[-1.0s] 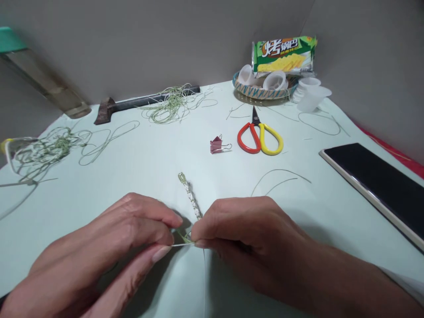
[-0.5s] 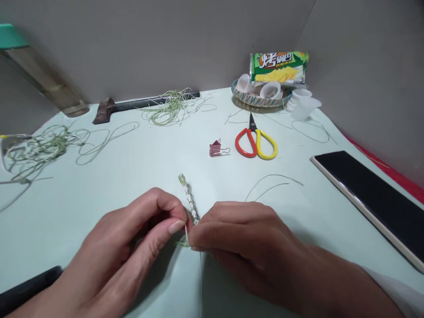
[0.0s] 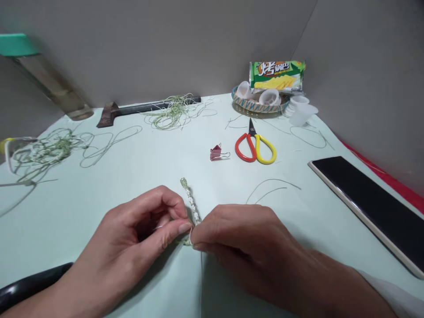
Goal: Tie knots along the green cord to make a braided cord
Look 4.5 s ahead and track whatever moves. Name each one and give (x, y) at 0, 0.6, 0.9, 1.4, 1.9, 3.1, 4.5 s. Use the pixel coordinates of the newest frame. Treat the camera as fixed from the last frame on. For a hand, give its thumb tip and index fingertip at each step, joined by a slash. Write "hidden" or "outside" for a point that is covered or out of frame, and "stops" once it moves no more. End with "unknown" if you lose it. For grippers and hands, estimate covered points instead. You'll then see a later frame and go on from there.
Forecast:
green and white braided cord: (197, 219) (195, 207) (196, 210) (197, 211) (196, 209) (197, 208) (199, 204)
left hand: (189, 216)/(184, 225) (182, 237)/(199, 223) (180, 239)/(198, 230) (179, 232)/(194, 225) (191, 220)/(191, 212) (184, 239)/(201, 240) (176, 228)/(201, 225)
right hand: (205, 240)/(199, 265) (195, 234)/(195, 247) (196, 234)/(196, 247) (200, 228)/(197, 242) (198, 225)/(192, 239) (199, 228)/(203, 241) (207, 222)/(206, 236)

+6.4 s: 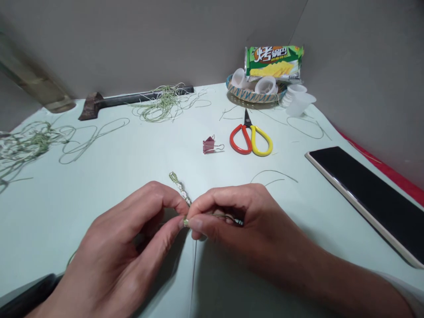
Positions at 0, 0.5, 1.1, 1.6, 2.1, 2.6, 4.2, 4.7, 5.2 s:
green and white braided cord: (187, 201) (188, 202) (192, 198) (191, 204) (189, 210) (190, 215) (179, 219) stops
left hand: (186, 220)/(187, 222) (188, 217)/(191, 224) (193, 220)/(199, 217) (179, 233)/(191, 222) (167, 234)/(179, 242) (152, 242)/(164, 245) (140, 184)/(140, 206) unknown
right hand: (192, 225)/(194, 242) (189, 223)/(187, 237) (194, 218)/(190, 234) (190, 222)/(187, 241) (188, 233)/(184, 255) (199, 237)/(184, 257) (211, 252)/(188, 274) (215, 256)/(192, 285) (218, 254)/(190, 284)

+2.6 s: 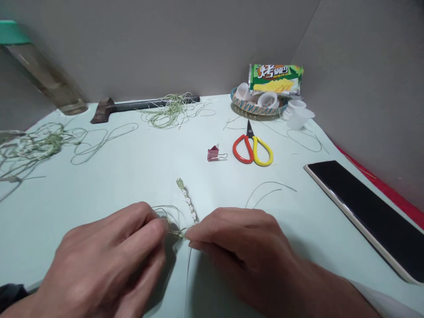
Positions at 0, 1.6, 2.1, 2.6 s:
green and white braided cord: (195, 219) (185, 222) stops
left hand: (159, 243)/(170, 247) (151, 187)/(149, 209) unknown
right hand: (204, 240)/(189, 259) (214, 256)/(192, 276) (218, 260)/(196, 287) (221, 258)/(194, 286)

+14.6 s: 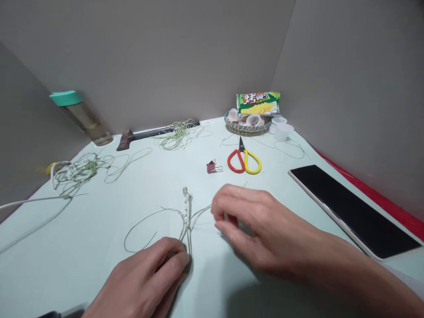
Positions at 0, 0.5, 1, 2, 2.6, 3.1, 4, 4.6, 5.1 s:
right hand: (223, 222)/(228, 237) (209, 218)/(194, 216) (209, 213)/(196, 220) (208, 219)/(194, 229) (206, 221)/(203, 239) (208, 222)/(207, 240) (208, 223)/(210, 241) stops

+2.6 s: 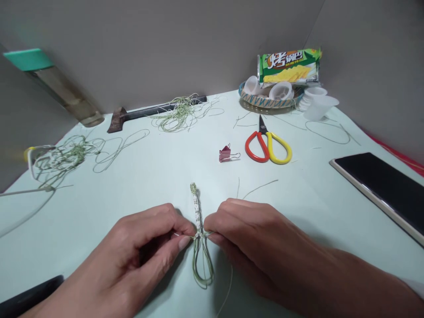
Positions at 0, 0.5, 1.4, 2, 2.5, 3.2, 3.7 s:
left hand: (188, 232)/(194, 254) (178, 225)/(191, 240) (173, 260)/(193, 265) (181, 226)/(196, 232) (184, 231)/(186, 245) (187, 235)/(200, 252) (183, 244)/(203, 248)
right hand: (221, 230)/(218, 255) (224, 231)/(224, 258) (223, 233)/(229, 260) (223, 232)/(224, 258) (222, 234)/(227, 261) (221, 238)/(228, 267) (227, 246)/(216, 260)

